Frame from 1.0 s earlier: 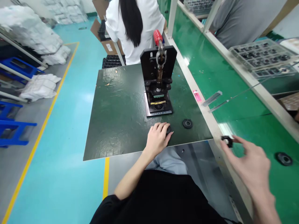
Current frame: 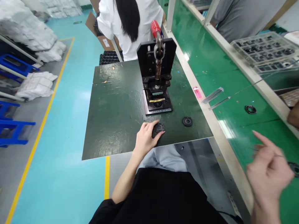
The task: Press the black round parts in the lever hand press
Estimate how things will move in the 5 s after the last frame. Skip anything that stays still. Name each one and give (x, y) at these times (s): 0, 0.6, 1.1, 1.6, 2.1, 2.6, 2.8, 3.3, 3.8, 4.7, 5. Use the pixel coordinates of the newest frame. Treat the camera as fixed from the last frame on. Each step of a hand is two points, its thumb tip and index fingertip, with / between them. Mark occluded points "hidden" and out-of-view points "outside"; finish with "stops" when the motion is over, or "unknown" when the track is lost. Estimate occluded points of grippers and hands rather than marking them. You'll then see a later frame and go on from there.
thin small stick: hidden (172, 126) (172, 114) (162, 98) (169, 126) (169, 125) (167, 127) (187, 117) (171, 121) (165, 125) (162, 126)
left hand: (163, 132)/(159, 122) (165, 134)/(159, 125) (166, 134)/(160, 126) stops

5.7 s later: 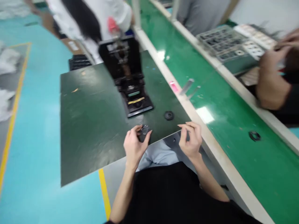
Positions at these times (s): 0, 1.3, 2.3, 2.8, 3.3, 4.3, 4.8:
black round plastic part: (144, 133) (133, 106) (139, 104) (139, 104) (139, 104) (140, 103) (234, 114)
red-handled press lever: (113, 26) (113, 26) (113, 26) (136, 79) (113, 21) (109, 26) (109, 26)
left hand: (150, 131)/(141, 127) (139, 103)/(128, 103) (141, 119)/(128, 105) (141, 118)/(130, 105) (141, 118)/(130, 104) (139, 118)/(129, 104) (141, 121)/(137, 111)
right hand: (186, 128)/(180, 126) (177, 125)/(170, 120) (125, 15)/(120, 21) (124, 75)/(124, 74) outside/(109, 21) (136, 104)/(142, 99) (227, 114)/(233, 112)

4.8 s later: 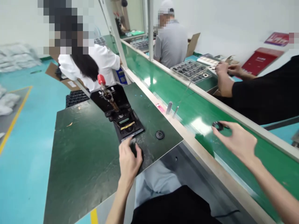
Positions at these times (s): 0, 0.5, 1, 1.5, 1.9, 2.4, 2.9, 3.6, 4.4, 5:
black round plastic part: (218, 126) (197, 90) (198, 92) stops
black round plastic part: (160, 134) (160, 134) (149, 144) (138, 154) (140, 155) stops
thin small stick: hidden hidden hidden (141, 126) (134, 124) (156, 139) (149, 145) (149, 145) (150, 142) (153, 144)
left hand: (136, 145)/(131, 136) (160, 144)/(153, 130) (162, 139)/(162, 135) (139, 153)/(136, 147) (146, 156)/(141, 146) (149, 156)/(141, 149) (149, 155)/(142, 148) (150, 155)/(142, 148) (150, 155)/(143, 150) (150, 155)/(141, 151)
right hand: (213, 126)/(218, 123) (195, 91)/(198, 91) (206, 120)/(201, 119) (142, 126)/(139, 128) (133, 123)/(132, 126) (153, 140)/(152, 140) (147, 145)/(150, 149) (147, 146)/(150, 149) (147, 142)/(150, 145) (149, 147)/(148, 142)

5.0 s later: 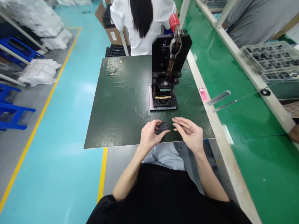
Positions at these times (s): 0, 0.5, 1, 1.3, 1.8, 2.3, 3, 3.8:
black round plastic part: (162, 128) (163, 128) (162, 128) (162, 128) (162, 129) (161, 126) (162, 101) (162, 101)
thin small stick: (180, 124) (173, 125) (171, 125) (171, 125) (169, 125) (191, 117) (189, 119) hidden
left hand: (168, 131)/(162, 124) (167, 131)/(162, 125) (167, 131)/(162, 124) (167, 131)/(162, 125) (165, 131)/(161, 125) (167, 129)/(160, 123) (162, 116)/(158, 106) (157, 121)/(156, 108)
right hand: (175, 125)/(174, 120) (171, 123)/(168, 125) (170, 125)/(169, 127) (170, 124)/(168, 128) (166, 125)/(168, 130) (194, 118)/(189, 118) (189, 120)/(185, 121) outside/(172, 18)

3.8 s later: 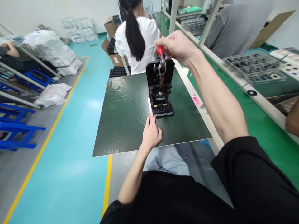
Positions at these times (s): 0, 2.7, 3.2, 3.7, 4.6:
black round plastic part: (161, 108) (160, 107) (156, 103) (192, 100) (260, 95)
right hand: (156, 32)/(160, 48) (155, 108)/(162, 106) (149, 103)/(158, 104) unknown

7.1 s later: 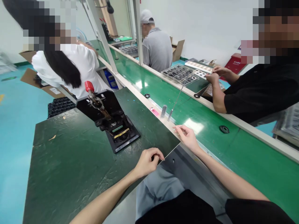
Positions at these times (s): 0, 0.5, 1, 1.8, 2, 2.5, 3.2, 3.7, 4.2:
thin small stick: (177, 128) (177, 129) (179, 129) (179, 112) (172, 107) (170, 105) (175, 103) (174, 106) (173, 109)
right hand: (175, 127)/(174, 132) (174, 129)/(173, 131) (176, 129)/(176, 132) (177, 112)/(176, 115) (170, 105)/(169, 109) (169, 105)/(168, 106) (174, 101)/(172, 105) (171, 104)/(171, 108) (170, 107)/(172, 110)

